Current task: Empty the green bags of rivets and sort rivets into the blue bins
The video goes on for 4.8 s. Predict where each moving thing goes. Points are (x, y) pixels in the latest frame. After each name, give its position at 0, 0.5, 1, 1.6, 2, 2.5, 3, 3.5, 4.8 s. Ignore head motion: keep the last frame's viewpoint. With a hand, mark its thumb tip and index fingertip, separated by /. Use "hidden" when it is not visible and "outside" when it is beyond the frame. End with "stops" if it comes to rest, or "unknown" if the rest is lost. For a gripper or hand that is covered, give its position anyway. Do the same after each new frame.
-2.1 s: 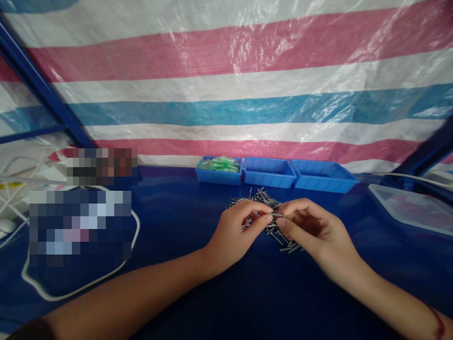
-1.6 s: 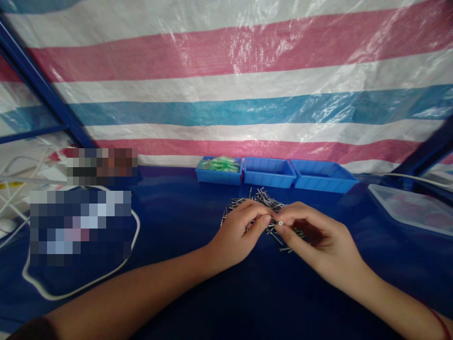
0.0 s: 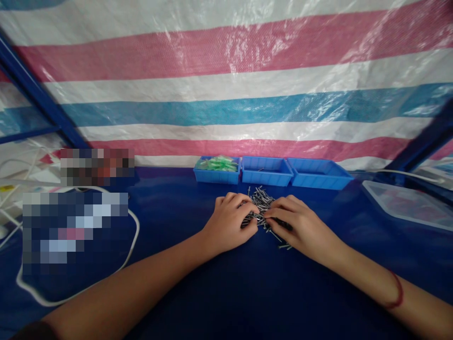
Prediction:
silver metal rivet: hidden (271, 217) (274, 216) (273, 211) (274, 214) (273, 216) (279, 163) hidden hidden
left hand: (254, 220)/(258, 214) (272, 226)/(273, 216) (270, 218)/(272, 218) (267, 215)/(269, 212) (268, 214)/(272, 215) (265, 212)/(272, 211) (278, 245)/(276, 242) (268, 219)/(270, 222) (273, 221)/(273, 220)
right hand: (270, 221)/(263, 221) (274, 221)/(273, 212) (273, 218)/(273, 235) (275, 219)/(272, 215) (278, 223)/(276, 217) (281, 220)/(284, 220) (279, 165)/(278, 160) (276, 223)/(272, 219) (279, 219)/(276, 216)

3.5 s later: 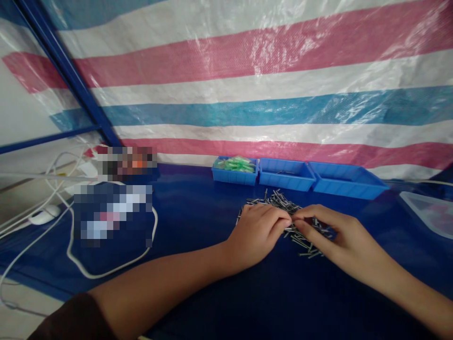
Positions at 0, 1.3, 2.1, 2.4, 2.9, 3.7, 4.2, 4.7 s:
silver metal rivet: (292, 220) (298, 219) (304, 165) hidden hidden hidden hidden hidden
left hand: (290, 222)/(291, 226) (296, 224)/(296, 224) (300, 242)/(296, 240) (307, 264)/(295, 246) (287, 220)/(288, 224) (293, 224)/(291, 227) (291, 224)/(289, 214) (298, 241)/(301, 242)
right hand: (298, 227)/(294, 223) (303, 223)/(299, 220) (306, 171)/(304, 175) (303, 184)/(300, 185) (308, 220)/(301, 218) (302, 225)/(295, 223) (303, 221)/(292, 223) (298, 172)/(295, 173)

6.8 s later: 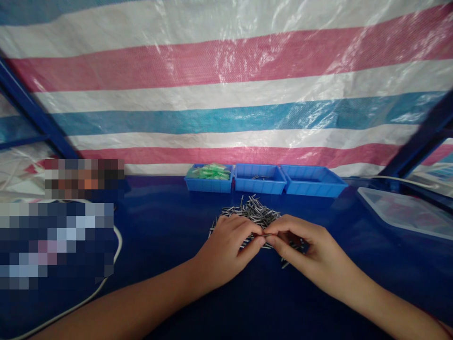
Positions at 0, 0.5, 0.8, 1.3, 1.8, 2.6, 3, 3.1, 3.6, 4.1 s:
silver metal rivet: (265, 235) (262, 228) (271, 172) hidden hidden hidden hidden hidden hidden hidden
silver metal rivet: hidden hidden hidden (257, 220) (263, 224) (268, 186) hidden hidden hidden hidden
left hand: (262, 239)/(261, 241) (259, 235)/(258, 232) (258, 248)/(261, 244) (252, 224)/(254, 229) (257, 229)/(259, 231) (253, 228)/(255, 216) (268, 251)/(274, 250) (278, 267)/(287, 264) (279, 265)/(274, 266) (261, 233)/(262, 224)
right hand: (271, 239)/(266, 241) (272, 230)/(266, 233) (276, 177)/(273, 181) (270, 223)/(263, 220) (266, 228)/(260, 227) (276, 191)/(272, 194) (275, 183)/(274, 185) (279, 194)/(276, 194) (284, 211)/(277, 213) (273, 236)/(266, 241)

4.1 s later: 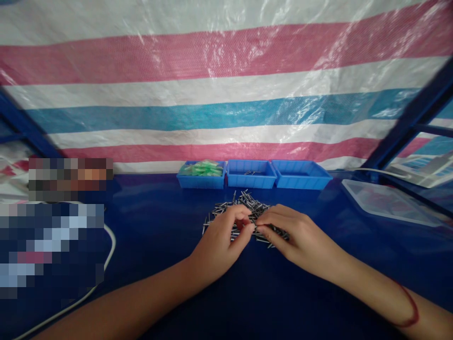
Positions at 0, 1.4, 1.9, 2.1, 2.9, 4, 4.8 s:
silver metal rivet: (254, 223) (257, 205) (249, 172) hidden hidden hidden hidden
silver metal rivet: hidden hidden hidden hidden hidden (243, 212) (252, 218)
left hand: (251, 227)/(252, 218) (247, 222)/(252, 211) (248, 230)/(255, 229) (255, 241)/(258, 236) (259, 239)/(256, 241) (239, 214)/(242, 214) (250, 223)/(252, 220)
right hand: (261, 228)/(255, 233) (267, 205)/(265, 208) (251, 168)/(250, 171) (266, 186)/(262, 188) (259, 181)/(253, 173) (252, 219)/(246, 213) (255, 224)/(249, 220)

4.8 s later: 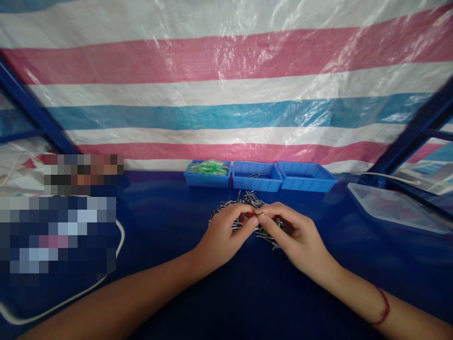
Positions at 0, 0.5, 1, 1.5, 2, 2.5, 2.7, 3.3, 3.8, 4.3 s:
silver metal rivet: hidden hidden hidden hidden hidden (257, 218) (257, 220) (259, 217) (261, 204) hidden
left hand: (255, 220)/(258, 218) (252, 219)/(250, 207) (249, 231)/(254, 233) (249, 232)/(247, 232) (251, 232)/(246, 234) (256, 224)/(253, 221) (256, 223)/(256, 221) (252, 219)/(254, 220) (248, 214)/(253, 206) (241, 216)/(251, 210)
right hand: (260, 221)/(254, 217) (264, 214)/(259, 217) (267, 177)/(265, 173) (272, 211)/(267, 211) (267, 218)/(262, 220) (263, 227)/(256, 225) (262, 227)/(255, 224) (266, 222)/(264, 219) (269, 206)/(272, 210) (264, 176)/(265, 178)

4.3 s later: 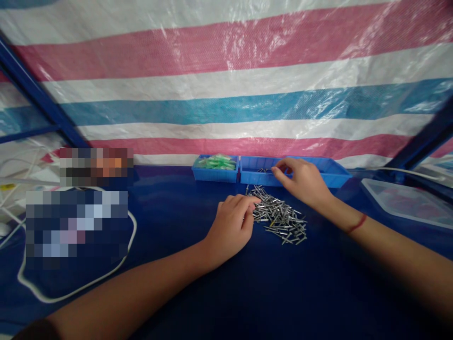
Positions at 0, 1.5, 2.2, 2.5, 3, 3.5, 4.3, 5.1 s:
silver metal rivet: hidden (269, 210) (269, 208) (271, 208) (271, 213) (273, 174) hidden hidden
left hand: (250, 209)/(261, 204) (267, 210)/(267, 210) (268, 210)/(269, 207) (266, 209)/(268, 207) (266, 210)/(268, 212) (272, 226)/(266, 207) (261, 225)/(262, 222) (267, 220)/(264, 219)
right hand: (273, 170)/(275, 172) (272, 216)/(269, 215) (273, 218)/(268, 216) (275, 216)/(273, 212) (277, 219)/(274, 217) (282, 179)/(278, 179) (285, 196)/(280, 195) (281, 205)/(275, 204)

